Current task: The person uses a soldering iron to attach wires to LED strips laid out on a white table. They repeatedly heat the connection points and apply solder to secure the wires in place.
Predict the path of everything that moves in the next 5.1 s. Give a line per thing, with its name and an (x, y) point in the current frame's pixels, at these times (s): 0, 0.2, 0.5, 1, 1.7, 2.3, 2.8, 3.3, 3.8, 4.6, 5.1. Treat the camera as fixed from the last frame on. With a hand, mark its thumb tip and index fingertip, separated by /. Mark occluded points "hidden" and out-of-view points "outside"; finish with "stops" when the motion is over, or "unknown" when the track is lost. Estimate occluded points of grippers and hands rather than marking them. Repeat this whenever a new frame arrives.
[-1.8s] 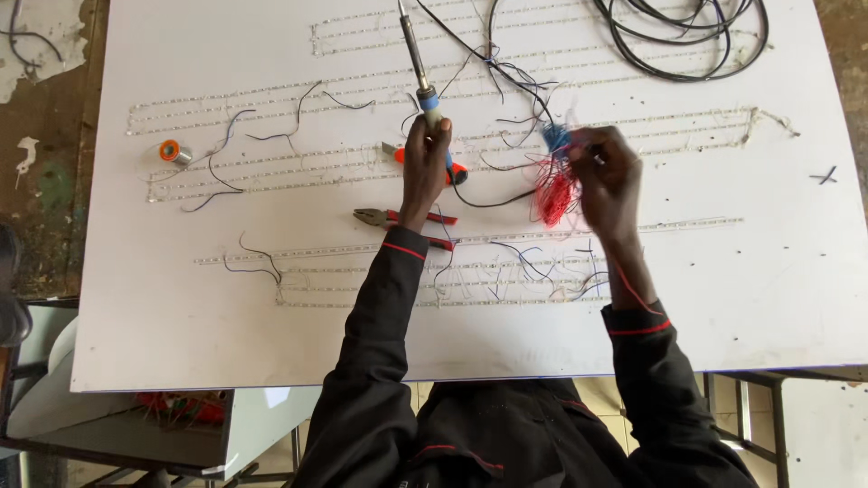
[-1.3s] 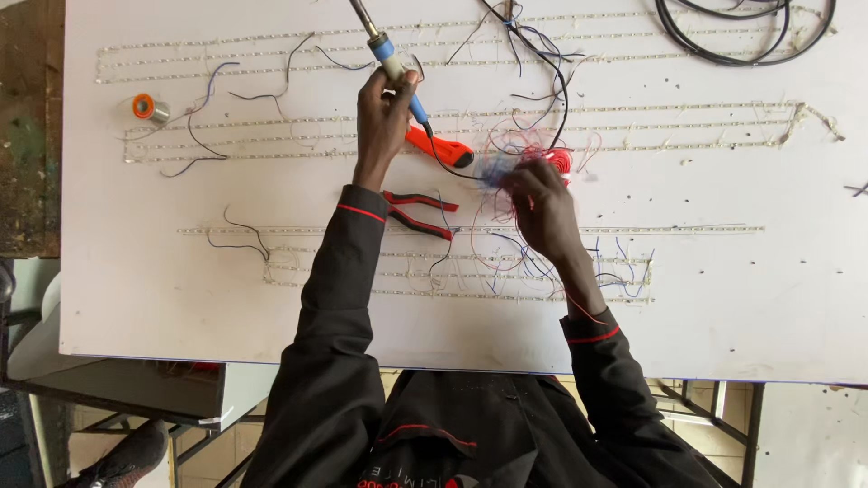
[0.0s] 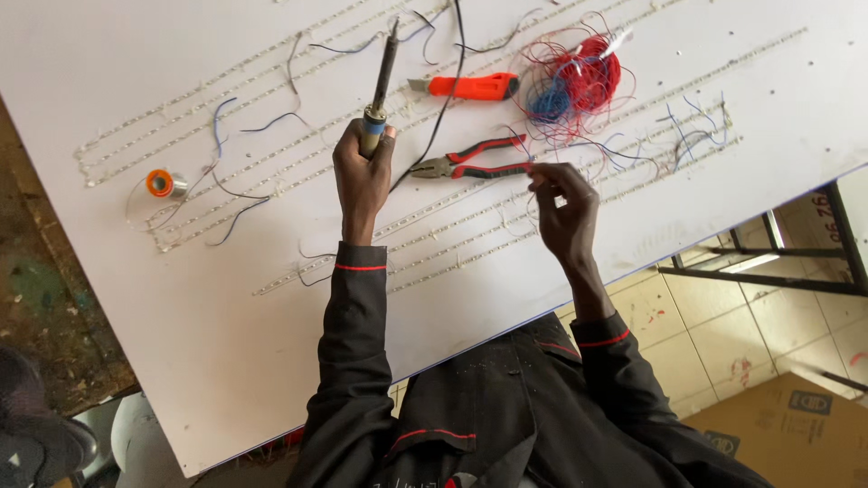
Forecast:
soldering iron with blue handle: (376, 111) (429, 120) (482, 114) (485, 130) (419, 140) (412, 113) (442, 101) (459, 118) (455, 118) (431, 122) (421, 98)
orange utility knife: (467, 87) (467, 87) (467, 87) (467, 87) (467, 87) (557, 67) (538, 127) (540, 126) (523, 115) (535, 59) (621, 26)
left hand: (387, 133)/(381, 142) (436, 129)/(429, 144) (494, 138)/(497, 149) (523, 150)/(519, 141) (463, 142)/(466, 142) (456, 129)/(453, 123) (481, 124)/(477, 114) (488, 136)/(486, 126) (488, 135)/(485, 131) (474, 122)/(472, 122) (462, 113)/(429, 81)
right hand: (539, 175)/(528, 168) (603, 166)/(598, 156) (590, 181)/(574, 173) (553, 161)/(550, 157) (503, 105)/(495, 110) (568, 84)/(550, 56) (550, 138)/(527, 118) (550, 137)/(529, 117) (528, 125)/(516, 104) (536, 63)/(527, 47) (624, 28)/(611, 8)

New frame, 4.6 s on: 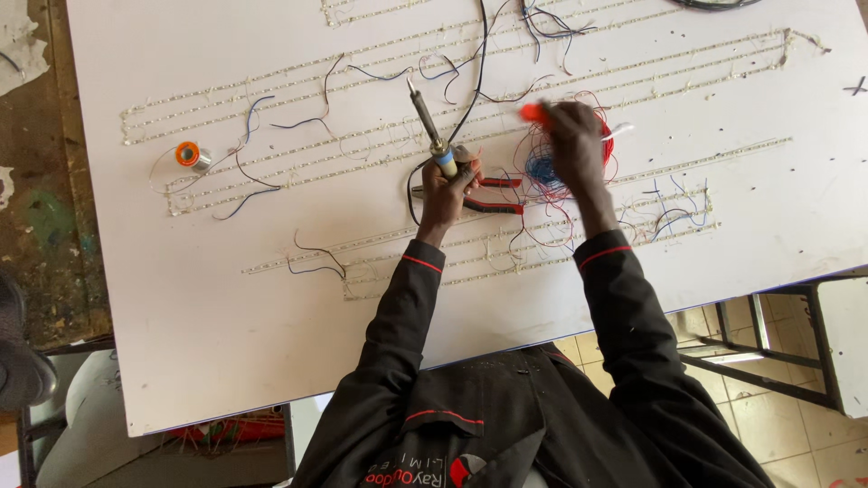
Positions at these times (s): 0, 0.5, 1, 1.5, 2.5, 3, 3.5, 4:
soldering iron with blue handle: (439, 150) (435, 129) (436, 118) (421, 120) (370, 135) (473, 144) (476, 122) (483, 123)
orange utility knife: (542, 117) (617, 103) (596, 141) (503, 163) (441, 167) (538, 127) (552, 149) (544, 155)
left hand: (477, 158)/(476, 158) (469, 149)/(446, 116) (451, 139)/(451, 139) (438, 138)/(440, 137) (400, 147)/(397, 137) (504, 163)/(503, 150) (509, 145)/(507, 135) (515, 151)/(512, 138)
right hand: (543, 120)/(537, 105) (619, 105)/(611, 87) (590, 139)/(583, 128) (481, 177)/(490, 157) (443, 188)/(444, 171) (504, 128)/(524, 117) (545, 163)/(545, 143) (548, 165)/(542, 152)

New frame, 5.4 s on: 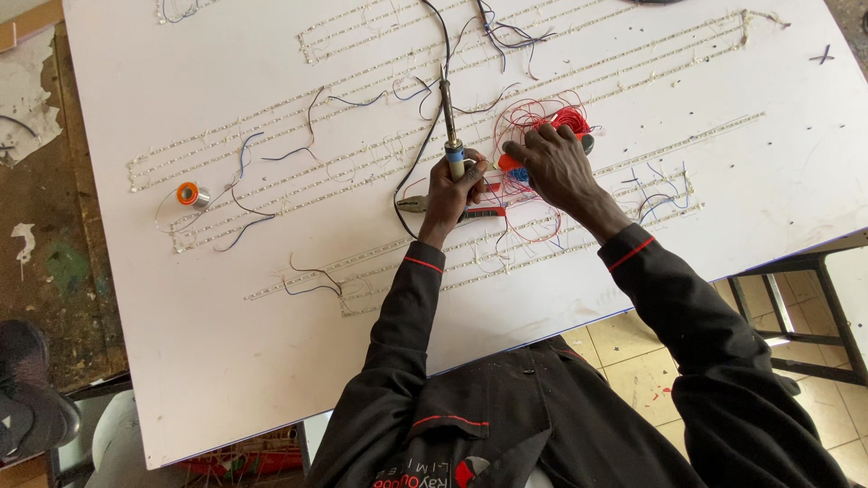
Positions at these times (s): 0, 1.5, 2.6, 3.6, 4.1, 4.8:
soldering iron with blue handle: (453, 146) (413, 159) (443, 170) (432, 167) (438, 163) (472, 144)
orange utility knife: (526, 157) (574, 146) (626, 169) (568, 198) (559, 183) (543, 172)
left hand: (485, 162)/(483, 160) (435, 179)/(436, 166) (468, 189)/(463, 181) (455, 186)/(453, 180) (462, 182)/(461, 177) (511, 165)/(503, 154)
right hand: (530, 159)/(512, 151) (558, 163)/(556, 145) (616, 183)/(620, 167) (556, 207)/(554, 196) (552, 189)/(547, 175) (508, 167)/(524, 150)

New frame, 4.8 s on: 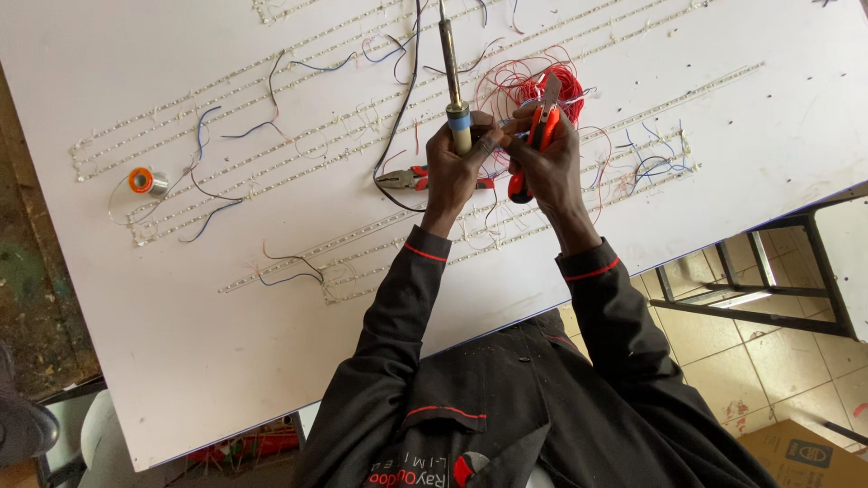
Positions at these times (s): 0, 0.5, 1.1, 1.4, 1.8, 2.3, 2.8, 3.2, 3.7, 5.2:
soldering iron with blue handle: (457, 110) (444, 119) (436, 117) (408, 115) (440, 119) (454, 114) (450, 105) (456, 106) (468, 114) (404, 120)
orange utility knife: (537, 138) (580, 129) (528, 149) (522, 134) (537, 139) (536, 134) (531, 144) (538, 139) (540, 133) (499, 120)
left hand: (501, 133)/(492, 120) (475, 133)/(465, 131) (479, 122)/(475, 119) (450, 112)/(450, 111) (481, 128)/(481, 121) (490, 126)/(491, 123) (484, 123)/(484, 122) (490, 126)/(489, 125) (496, 130)/(494, 128) (441, 120)/(438, 104)
right hand: (499, 135)/(515, 114) (548, 118)/(564, 98) (494, 150)/(507, 131) (490, 145)/(499, 132) (504, 132)/(523, 121) (503, 132)/(510, 126) (541, 154)/(520, 135) (547, 139)/(521, 131) (548, 137)/(528, 125) (472, 139)/(475, 133)

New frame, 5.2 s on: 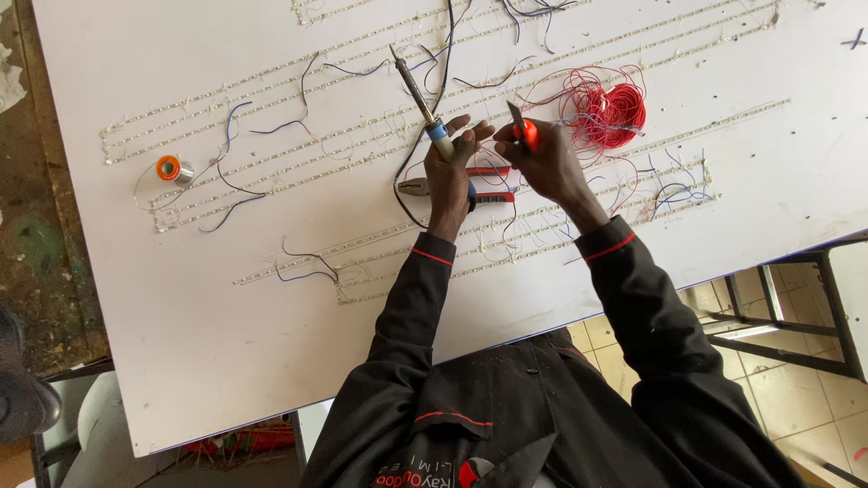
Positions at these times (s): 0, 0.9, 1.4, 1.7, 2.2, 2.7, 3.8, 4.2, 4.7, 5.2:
soldering iron with blue handle: (433, 126) (497, 124) (491, 125) (495, 126) (501, 124) (508, 128) (428, 119) (425, 126) (418, 130) (401, 127)
bundle of red and blue wire: (594, 119) (594, 119) (594, 119) (594, 119) (594, 119) (594, 119) (609, 122) (615, 120) (783, 26) (773, 49)
orange utility knife: (526, 133) (578, 130) (556, 149) (559, 150) (569, 149) (574, 145) (548, 154) (555, 159) (735, 50) (675, 60)
left hand: (469, 129)/(467, 113) (528, 144)/(528, 132) (524, 142)/(523, 128) (524, 145)/(526, 132) (526, 151)/(529, 141) (532, 153)/(533, 145) (446, 141)/(442, 136) (432, 151)/(434, 133) (429, 151)/(432, 142) (417, 148)/(420, 141)
right hand: (498, 150)/(501, 143) (544, 118)/(544, 114) (557, 156)/(547, 144) (561, 156)/(549, 144) (568, 154)/(555, 141) (573, 154)/(559, 136) (542, 161)/(535, 146) (546, 166)/(538, 145) (726, 77)/(745, 19) (654, 49)/(674, 61)

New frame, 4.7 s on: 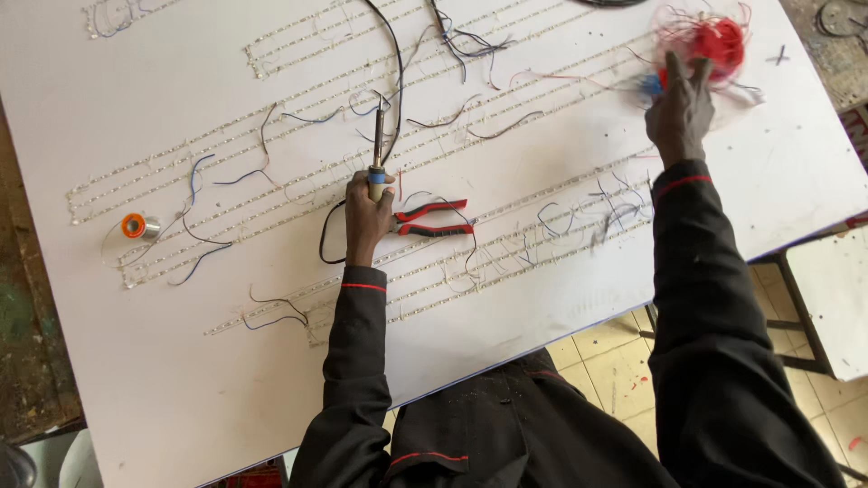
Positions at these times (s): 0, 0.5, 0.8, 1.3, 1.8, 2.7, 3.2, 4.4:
soldering iron with blue handle: (377, 171) (360, 170) (347, 188) (339, 179) (434, 176) (589, 152) (490, 129) (339, 167)
bundle of red and blue wire: (703, 57) (688, 84) stops
orange utility knife: (666, 79) (611, 91) (615, 94) (619, 120) stops
left hand: (390, 190)/(391, 181) (377, 189)/(380, 181) (363, 205)/(368, 198) (362, 182)/(384, 186) (443, 174)/(476, 180) (402, 178)/(397, 169) (398, 179)/(399, 176) (338, 206)/(339, 202)
right hand: (664, 101)/(671, 49) (592, 81)/(612, 90) (607, 94)/(611, 72) (476, 178)/(463, 151) (433, 217)/(419, 188) (615, 109)/(602, 129) (528, 144)/(506, 128) (348, 203)/(334, 191)

